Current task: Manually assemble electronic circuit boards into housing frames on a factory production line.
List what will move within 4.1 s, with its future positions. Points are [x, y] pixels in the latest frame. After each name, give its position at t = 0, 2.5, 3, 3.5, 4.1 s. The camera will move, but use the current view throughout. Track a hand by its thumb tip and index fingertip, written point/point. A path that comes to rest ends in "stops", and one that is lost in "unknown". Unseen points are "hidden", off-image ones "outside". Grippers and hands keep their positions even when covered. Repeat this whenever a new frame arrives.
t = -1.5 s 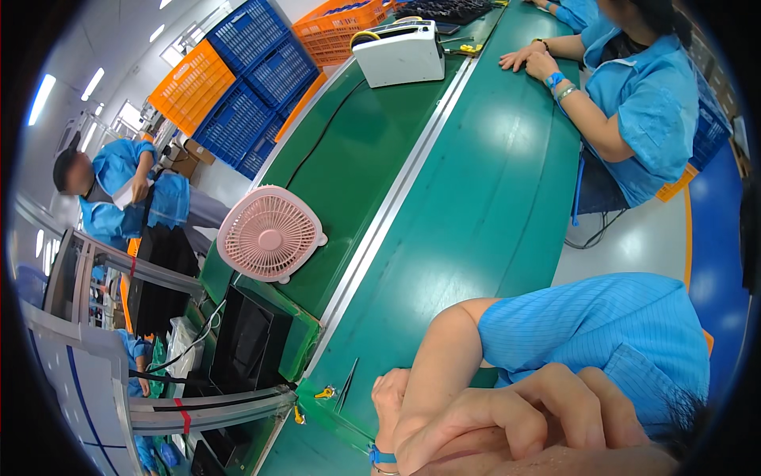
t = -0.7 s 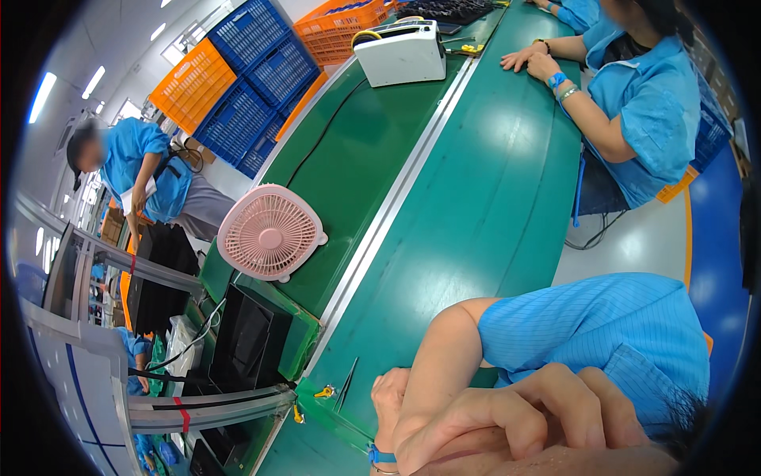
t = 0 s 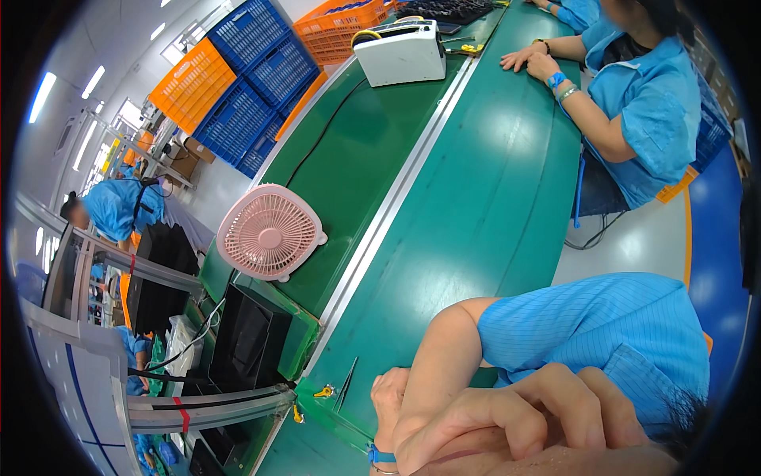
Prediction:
right hand: [396, 425]/[487, 422] [609, 415]/[579, 422] [581, 419]/[550, 425] [554, 403]/[578, 414] [426, 415]/[487, 421]

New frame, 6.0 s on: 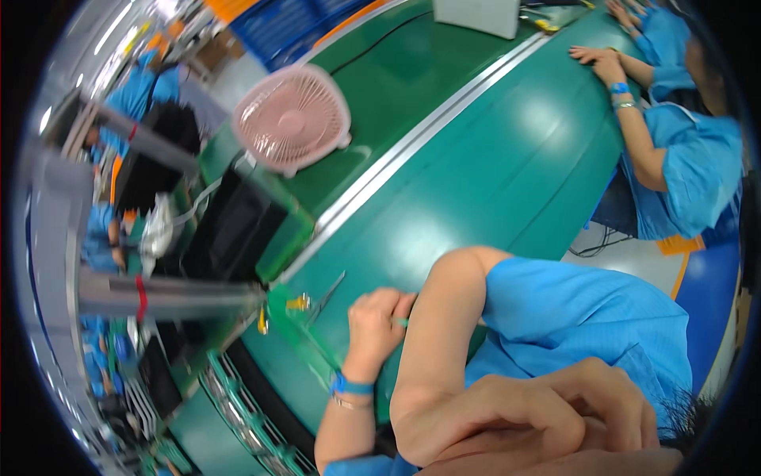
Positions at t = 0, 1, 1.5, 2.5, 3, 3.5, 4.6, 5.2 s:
metal tweezers: [326, 299] [321, 278] [314, 278] [330, 307] [340, 322] [319, 332] [246, 334] [250, 332]
black tray with four green circuit board housings: [259, 416] [259, 416] [259, 416] [311, 419] [304, 427] [302, 435] stops
small green pick tool: [401, 321] [281, 437] [251, 460] [270, 443] [281, 432] [231, 383] hidden hidden
left hand: [412, 306]/[399, 314] [450, 366]/[428, 358] [252, 460]/[252, 463] [312, 453]/[301, 452] [291, 433]/[277, 426] [233, 389]/[233, 382] [237, 362]/[235, 360] [241, 363]/[240, 362]

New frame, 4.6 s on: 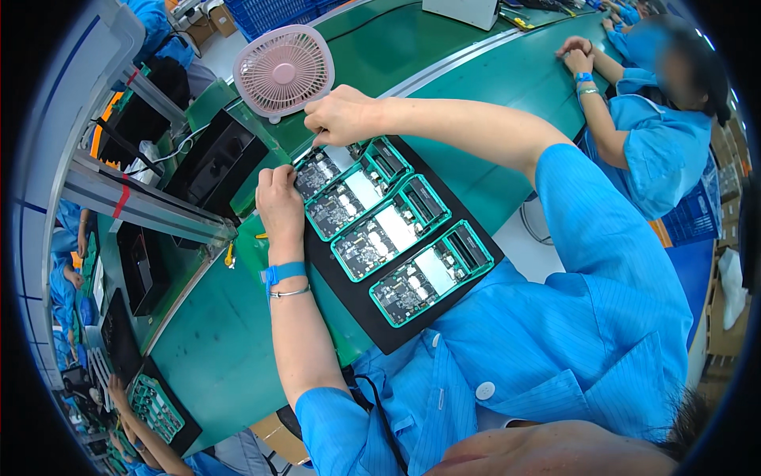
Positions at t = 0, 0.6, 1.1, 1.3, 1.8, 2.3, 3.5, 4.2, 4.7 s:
metal tweezers: [306, 152] [305, 157] [306, 157] [306, 157] [304, 157] [320, 155] [325, 190] [325, 189] [347, 191]
left hand: [291, 176]/[291, 169] [292, 180]/[293, 176] [292, 179]/[293, 174] [292, 179]/[295, 174] [294, 179]/[293, 179] [293, 200]/[292, 197] [309, 210]/[310, 208] [310, 211]/[311, 208] [314, 225]/[315, 221]
right hand: [319, 143]/[324, 131] [320, 156]/[326, 141] [319, 154]/[325, 140] [320, 154]/[326, 140] [318, 154]/[322, 142] [329, 163]/[337, 146] [337, 185]/[345, 169] [339, 186]/[345, 169] [353, 199]/[361, 179]

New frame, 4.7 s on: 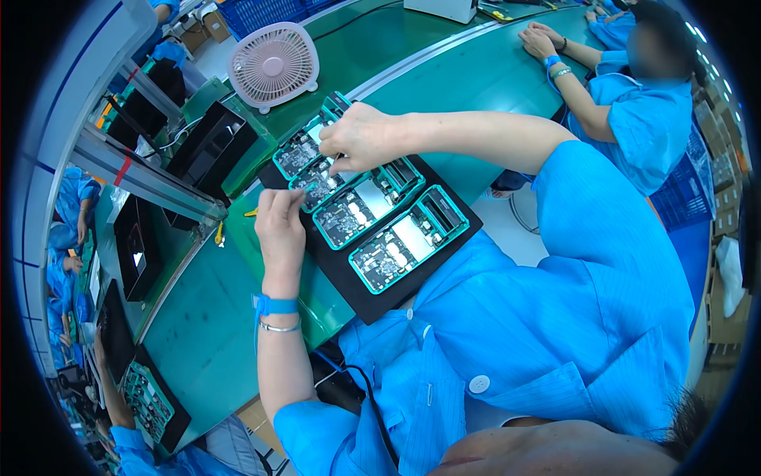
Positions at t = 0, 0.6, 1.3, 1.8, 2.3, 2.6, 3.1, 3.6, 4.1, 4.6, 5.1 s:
metal tweezers: [329, 165] [336, 196] [335, 198] [334, 198] [335, 198] [335, 197] [364, 235] [369, 238] [367, 239] [367, 238] [379, 220]
left hand: [298, 198]/[299, 195] [317, 218]/[318, 213] [316, 221]/[321, 215] [317, 221]/[322, 216] [317, 222]/[322, 217] [317, 223]/[323, 219] [346, 256]/[347, 251] [348, 268]/[356, 256] stops
right hand: [335, 173]/[342, 154] [349, 191]/[357, 173] [350, 192]/[357, 175] [347, 193]/[351, 176] [349, 194]/[353, 178] [348, 194]/[351, 178] [383, 228]/[388, 209] [384, 231]/[390, 214] [383, 232]/[385, 214] [385, 234]/[383, 217] [386, 220]/[391, 200]

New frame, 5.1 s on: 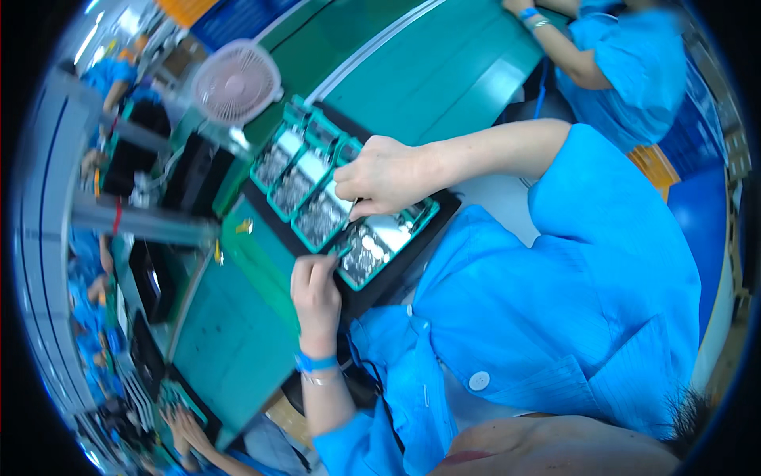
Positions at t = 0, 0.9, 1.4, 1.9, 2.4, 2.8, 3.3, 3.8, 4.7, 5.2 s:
metal tweezers: [348, 219] [393, 93] [278, 90] [198, 333] [183, 348] [185, 337] [183, 344] [150, 324] [146, 342] [149, 335]
black tray with four green circuit board housings: [341, 200] [356, 174] [309, 207] [265, 251] stops
black tray with four green circuit board housings: [184, 411] [184, 411] [184, 411] [184, 411] [189, 389] [201, 390] [186, 404] stops
small green pick tool: hidden [286, 297] [228, 356] [245, 398] [189, 413] [189, 410] [190, 406] [150, 344] hidden hidden
left hand: [331, 269]/[334, 259] [301, 300]/[285, 272] [233, 356]/[224, 340] [246, 403]/[239, 396] [192, 414]/[190, 413] [206, 416]/[202, 412] [195, 406]/[187, 399] [154, 349]/[148, 340] [148, 349]/[147, 347] [150, 350]/[150, 349]
right hand: [356, 217]/[357, 196] [387, 128]/[394, 117] [281, 115]/[299, 109] [200, 344]/[212, 346] [186, 362]/[195, 364] [192, 352]/[197, 349] [189, 356]/[193, 355] [149, 334]/[156, 325] [146, 340]/[146, 333] [155, 336]/[152, 329]

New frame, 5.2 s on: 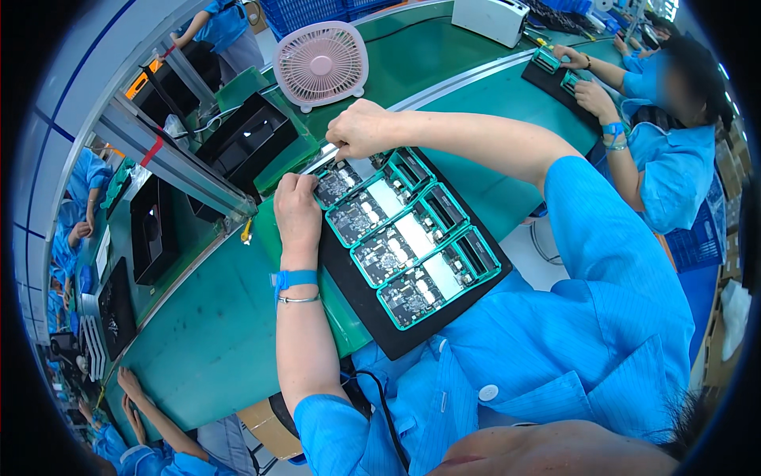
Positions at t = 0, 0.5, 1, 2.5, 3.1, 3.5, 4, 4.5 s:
metal tweezers: [323, 161] [323, 161] hidden [345, 195] stops
left hand: [309, 185]/[312, 181] [310, 186]/[312, 182] [309, 185]/[312, 182] [325, 215]/[329, 212] stops

